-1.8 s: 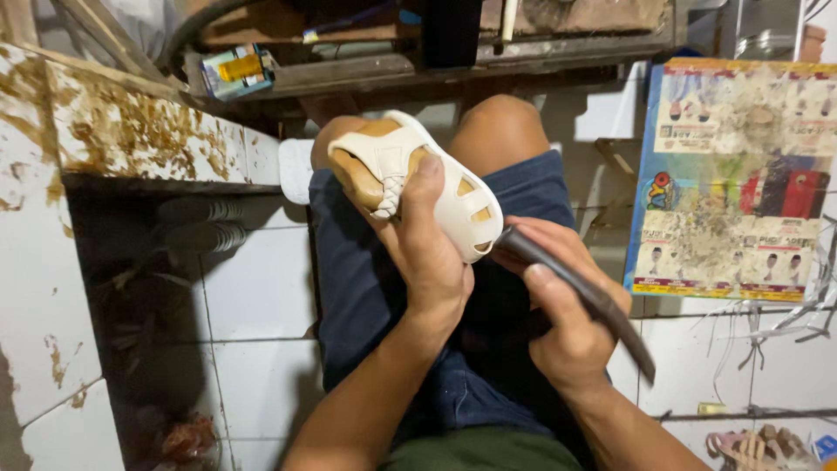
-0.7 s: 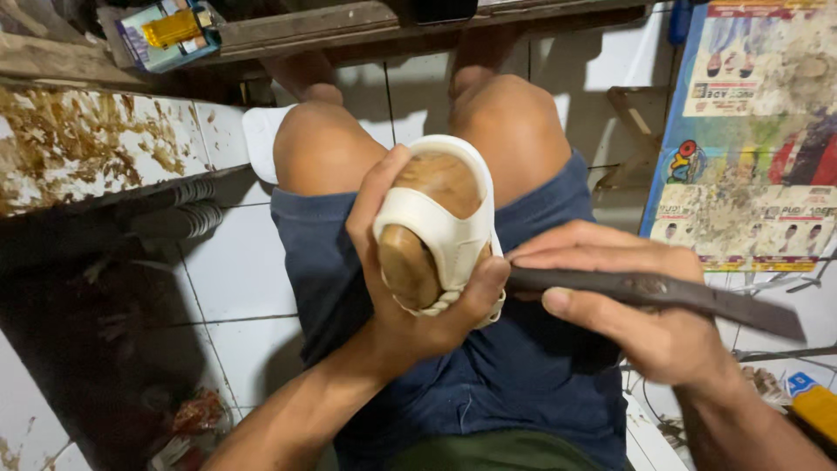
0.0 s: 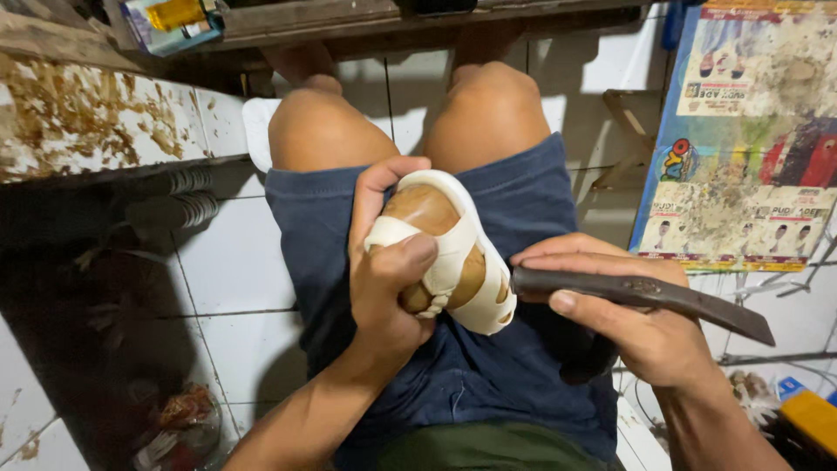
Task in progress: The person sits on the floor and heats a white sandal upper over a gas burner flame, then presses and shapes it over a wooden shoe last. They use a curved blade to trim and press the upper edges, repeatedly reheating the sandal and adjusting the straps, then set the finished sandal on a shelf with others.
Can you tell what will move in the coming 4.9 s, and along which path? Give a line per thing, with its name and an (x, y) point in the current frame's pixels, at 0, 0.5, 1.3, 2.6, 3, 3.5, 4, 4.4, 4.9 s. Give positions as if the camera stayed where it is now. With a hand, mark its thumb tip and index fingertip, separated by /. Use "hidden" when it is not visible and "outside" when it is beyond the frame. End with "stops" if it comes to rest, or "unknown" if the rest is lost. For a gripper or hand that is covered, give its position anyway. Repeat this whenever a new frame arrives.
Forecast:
white sandal on wooden last: (442, 251) (435, 240) (438, 255) (494, 304) (530, 301) (544, 355) (513, 376) (516, 382) (453, 202)
dark metal cobbler's hammer: (634, 292) (627, 263) (634, 239) (668, 192) (694, 239) stops
left hand: (419, 245)/(420, 167) (429, 236)/(437, 161) (431, 232)/(448, 165) (547, 410)/(505, 216) (591, 395)/(535, 214) (583, 444)/(571, 270) (557, 461)/(542, 339) outside/(535, 326) (465, 202)/(481, 141)
right hand: (561, 303)/(537, 274) (541, 284)/(518, 255) (538, 274)/(508, 249) (659, 172)/(671, 164) (618, 235)/(656, 162) (536, 422)/(608, 275) (530, 453)/(528, 279) (527, 446)/(518, 277) (495, 268)/(516, 232)

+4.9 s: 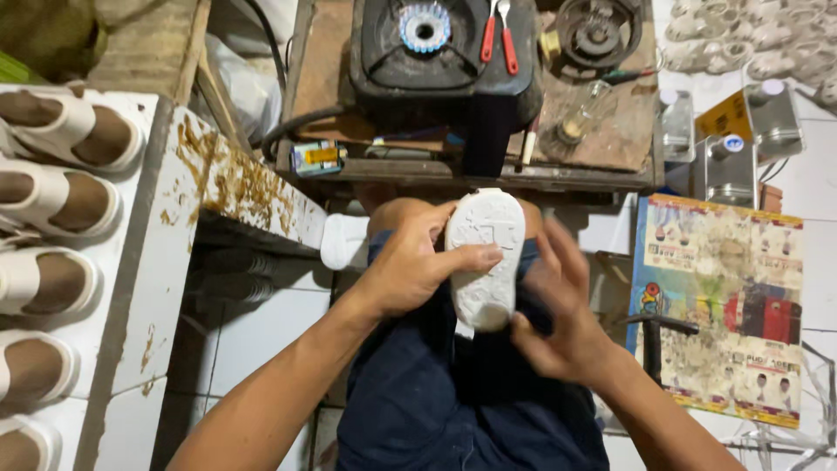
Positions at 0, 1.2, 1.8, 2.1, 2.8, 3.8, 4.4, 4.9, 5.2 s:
white sandal on wooden last: (485, 258) (503, 264) (524, 296) (524, 306) (523, 315) (524, 336) (520, 343) (538, 346) (669, 264)
left hand: (492, 253)/(503, 231) (500, 271)/(517, 176) (543, 319)/(498, 252) (539, 325)/(489, 275) (558, 332)/(518, 285) (538, 364)/(483, 300) (534, 364)/(490, 294) (531, 362)/(531, 290) (476, 313)/(461, 239)
right hand: (506, 319)/(518, 268) (531, 273)/(497, 248) (526, 331)/(578, 308) (518, 342)/(577, 317) (523, 344)/(581, 322) (520, 365)/(577, 340) (527, 372)/(578, 348) (576, 377)/(596, 347) (659, 275)/(693, 283)

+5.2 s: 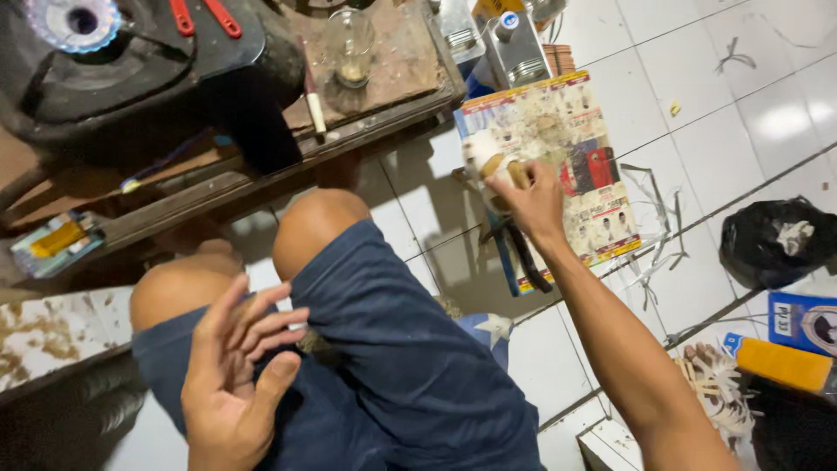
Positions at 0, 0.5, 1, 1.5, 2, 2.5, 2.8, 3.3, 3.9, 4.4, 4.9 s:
white sandal on wooden last: (494, 164) (522, 164) (486, 134) (374, 238) (357, 365) outside hidden outside outside outside outside
white sandal upper on wooden last: hidden hidden hidden hidden hidden hidden hidden outside hidden outside (255, 156)
left hand: (299, 352)/(240, 278) (296, 349)/(280, 294) (377, 257)/(375, 219) (386, 259)/(371, 214) (289, 426)/(330, 287) outside unknown
right hand: (487, 182)/(516, 174) (534, 168)/(568, 143) (507, 167)/(477, 161) (415, 232)/(402, 164) (358, 359)/(282, 299) (132, 290)/(118, 288) (145, 261)/(143, 250) (145, 263)/(143, 245) outside outside (221, 120)/(170, 150)

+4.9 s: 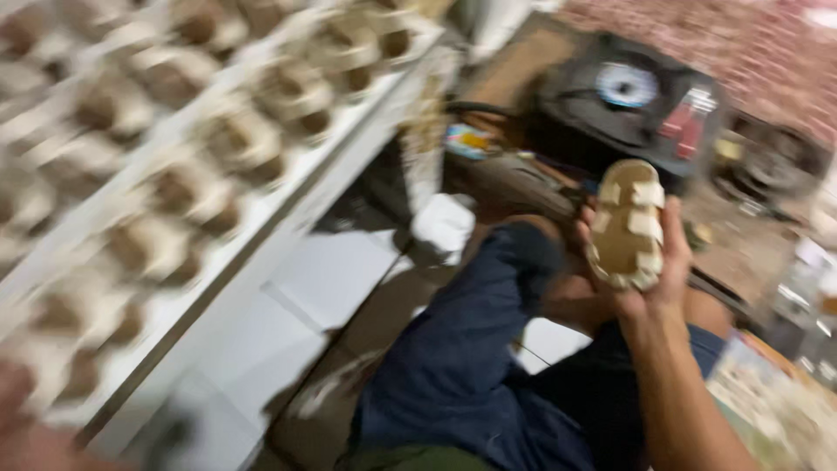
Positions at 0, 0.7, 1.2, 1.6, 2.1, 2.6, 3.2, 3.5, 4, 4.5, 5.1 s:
white sandal upper on wooden last: (628, 225) (672, 250) (686, 244) (669, 228) (670, 228) (636, 210) (648, 215) (659, 227) (670, 78) (648, 80) (637, 31)
white rubber sole: hidden (460, 228) (435, 206) (512, 123) (663, 51) (661, 37) (620, 55) (646, 68) (618, 159) (634, 201) (632, 200)
left hand: (97, 384)/(40, 367) (462, 219)/(437, 204) (445, 204)/(437, 206) (515, 129)/(526, 110) (679, 66)/outside (659, 58)/outside (634, 59)/(631, 39) (642, 93)/(638, 42) (616, 173)/(626, 168) (643, 191)/(658, 196) (629, 166)/(654, 169)
right hand: (679, 200)/(624, 184) (747, 231)/(688, 201) (765, 236)/(710, 203) (741, 222)/(690, 193) (747, 220)/(693, 193) (700, 189)/(650, 173) (711, 196)/(676, 174) (717, 203)/(690, 189) (687, 56)/(688, 57) (635, 83)/(657, 72) (629, 19)/(648, 13)

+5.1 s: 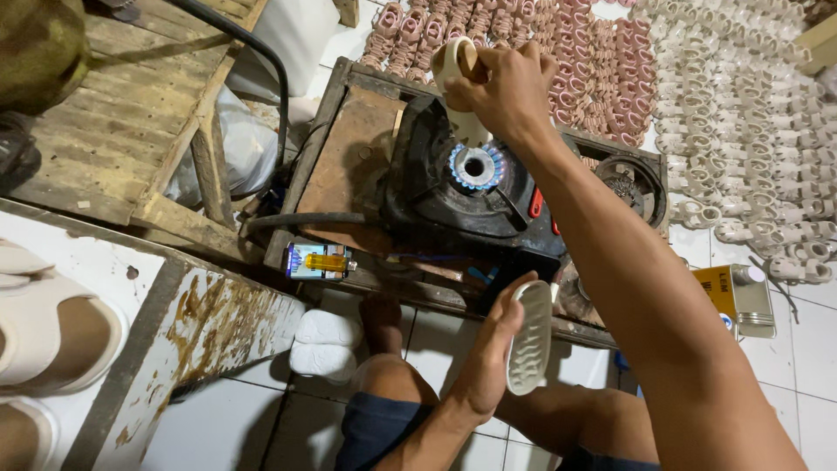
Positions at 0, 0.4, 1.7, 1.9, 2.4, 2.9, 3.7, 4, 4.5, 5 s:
white sandal upper on wooden last: (460, 86) (476, 128) outside outside outside outside outside outside outside outside
white rubber sole: (528, 336) (513, 328) outside outside outside outside outside outside outside outside
left hand: (513, 304)/(535, 278) (485, 284)/(519, 265) outside/(524, 464) outside/(520, 469) outside outside outside outside outside outside
right hand: (450, 87)/(468, 74) (472, 132)/(481, 131) outside outside outside outside outside outside outside outside

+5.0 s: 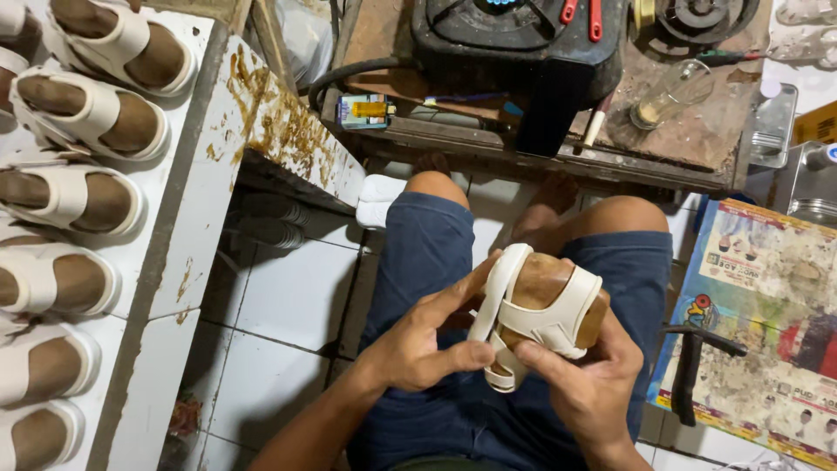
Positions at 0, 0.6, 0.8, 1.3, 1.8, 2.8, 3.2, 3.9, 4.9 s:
white sandal upper on wooden last: (547, 314) (526, 383) (549, 387) (569, 382) (520, 437) (509, 446) (514, 429) (559, 222) (516, 290)
white rubber sole: (497, 298) (511, 327) (545, 320) (550, 335) (515, 381) (511, 393) (520, 383) (558, 244) (542, 323)
left hand: (494, 358)/(496, 255) (471, 308)/(513, 301) (495, 369)/(539, 315) (496, 404)/(540, 320) (486, 378)/(530, 376) (477, 393)/(509, 395) (507, 419)/(519, 371) (551, 273)/(567, 189) (517, 322)/(464, 206)
right hand: (527, 347)/(562, 277) (531, 395)/(526, 364) (536, 425)/(521, 391) (617, 388)/(652, 310) (537, 439)/(546, 389) (513, 439)/(544, 395) (523, 443)/(519, 366) (574, 269)/(625, 224) (527, 354)/(524, 301)

